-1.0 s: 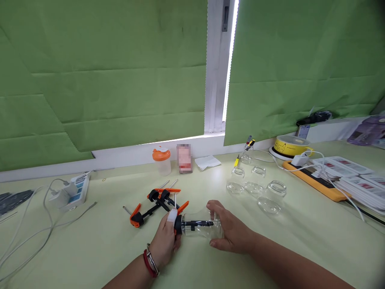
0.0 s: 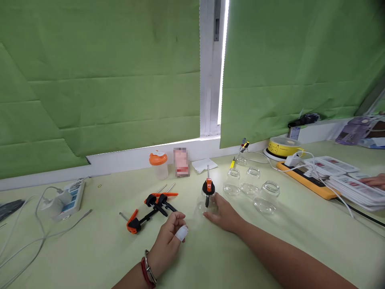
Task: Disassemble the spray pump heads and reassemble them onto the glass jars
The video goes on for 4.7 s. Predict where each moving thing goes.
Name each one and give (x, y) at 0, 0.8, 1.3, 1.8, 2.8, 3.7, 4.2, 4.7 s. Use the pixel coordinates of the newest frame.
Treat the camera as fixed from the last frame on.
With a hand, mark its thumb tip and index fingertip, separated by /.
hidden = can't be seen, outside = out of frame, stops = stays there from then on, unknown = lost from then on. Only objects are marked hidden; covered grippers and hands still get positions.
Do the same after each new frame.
black and orange spray pump head: (208, 189) (216, 166) stops
clear glass jar: (208, 204) (216, 180) stops
black and orange spray pump head: (162, 201) (164, 204) (175, 218) (173, 220) (172, 215) (182, 223) (186, 226) (186, 226)
clear glass jar: (232, 183) (232, 183) (232, 183) (232, 184) (220, 201) (210, 224) (212, 223) (213, 223)
left hand: (187, 225)/(187, 220) (166, 214)/(170, 202) (175, 226)/(176, 205) (174, 230)/(177, 216) (171, 223)/(176, 206) (184, 233)/(187, 212) (189, 236)/(191, 214) (190, 236)/(189, 213)
right hand: (206, 214)/(207, 198) (214, 184)/(222, 171) (231, 177)/(246, 162) (225, 186)/(236, 176) (223, 212)/(224, 190) (220, 223)/(214, 207) (219, 229)/(213, 208) (223, 232)/(214, 206)

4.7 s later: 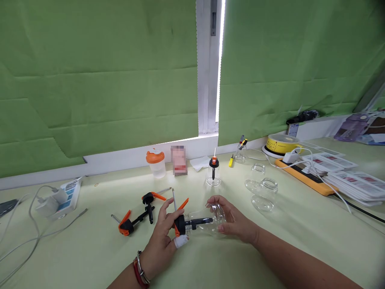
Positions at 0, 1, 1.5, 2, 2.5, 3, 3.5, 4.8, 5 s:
black and orange spray pump head: (181, 224) (177, 231) (178, 232) (175, 232) (172, 231) (171, 229) (169, 227) (171, 229) hidden
clear glass jar: (207, 221) (202, 235) (203, 233) (201, 229) (197, 230) (195, 224) (194, 221) (194, 225) (196, 227)
left hand: (185, 234)/(185, 211) (174, 216)/(177, 228) (177, 218)/(177, 229) (176, 214)/(178, 228) (170, 212)/(178, 225) (169, 209)/(172, 228) (169, 208)/(176, 223) (170, 210)/(174, 225) unknown
right hand: (219, 229)/(211, 204) (210, 259)/(203, 221) (209, 214)/(204, 222) (214, 205)/(204, 200) (209, 228)/(201, 220) (209, 234)/(202, 202) (211, 227)/(202, 201) (210, 230)/(200, 206) (208, 217)/(199, 216)

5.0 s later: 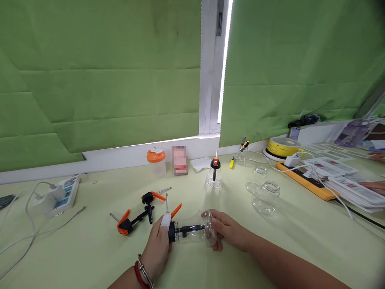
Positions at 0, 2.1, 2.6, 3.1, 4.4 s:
black and orange spray pump head: hidden (173, 227) (172, 228) (173, 229) (220, 193)
clear glass jar: (199, 229) (197, 225) (197, 227) (197, 227) (218, 207)
right hand: (210, 219)/(200, 218) (214, 234)/(202, 205) (212, 225)/(199, 211) (211, 240)/(201, 208) (222, 218)/(218, 198)

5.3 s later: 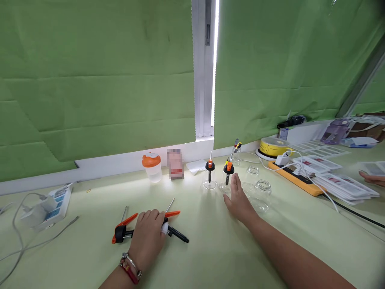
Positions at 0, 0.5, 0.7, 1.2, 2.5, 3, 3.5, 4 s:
black and orange spray pump head: (164, 225) (167, 226) (168, 228) (163, 227) (165, 220) (174, 227) (175, 231) (178, 236)
clear glass jar: (260, 197) (256, 195) (247, 196) (217, 206) (210, 210) (199, 224) (203, 227) (204, 233)
left hand: (159, 226)/(166, 221) (168, 226)/(171, 213) (171, 228)/(173, 218) (165, 237)/(172, 214) (173, 229)/(172, 211) (183, 239)/(182, 218) (185, 243)/(185, 221) (187, 252)/(189, 228)
right hand: (226, 192)/(232, 173) (251, 181)/(252, 181) (245, 185)/(244, 185) (222, 207)/(213, 207) (229, 214)/(210, 196) (213, 239)/(199, 209) (215, 247)/(203, 211) (212, 229)/(204, 216)

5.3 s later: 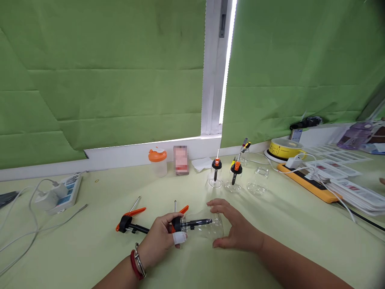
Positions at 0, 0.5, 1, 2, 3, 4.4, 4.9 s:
black and orange spray pump head: (177, 224) (179, 228) (182, 230) (179, 226) stops
right hand: (216, 248)/(210, 213) (217, 247)/(209, 213) (220, 211)/(208, 205) (216, 218)/(206, 207) (217, 219)/(205, 207) unknown

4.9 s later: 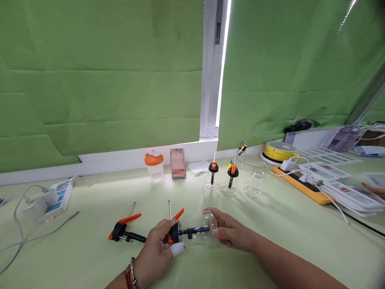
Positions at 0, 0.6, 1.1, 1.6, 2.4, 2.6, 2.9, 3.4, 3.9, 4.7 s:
black and orange spray pump head: (175, 233) (208, 211) (222, 187) (223, 178) stops
clear glass jar: (200, 229) (209, 228) (220, 203) (220, 193) stops
black and orange spray pump head: (119, 231) (119, 231) (130, 228) (145, 231) (162, 230) (162, 221) (160, 220) (169, 226) (177, 232) (175, 232)
clear glass jar: (254, 185) (254, 185) (254, 185) (254, 185) (266, 177) (219, 204) (215, 215) (213, 224) (205, 230) (204, 232)
left hand: (185, 244)/(186, 221) (177, 239)/(180, 212) (135, 219)/(130, 219) (150, 226)/(145, 227) (165, 242)/(170, 224) (169, 231)/(170, 216) (168, 229)/(168, 213) (178, 235)/(179, 218) (185, 246)/(189, 224) (184, 243)/(186, 224)
right hand: (214, 233)/(203, 215) (215, 244)/(205, 213) (225, 214)/(220, 196) (234, 196)/(235, 194) (251, 182)/(274, 174) (226, 211)/(227, 188) (225, 231)/(217, 199) (222, 239)/(211, 207) (216, 251)/(205, 213) (212, 257)/(203, 217)

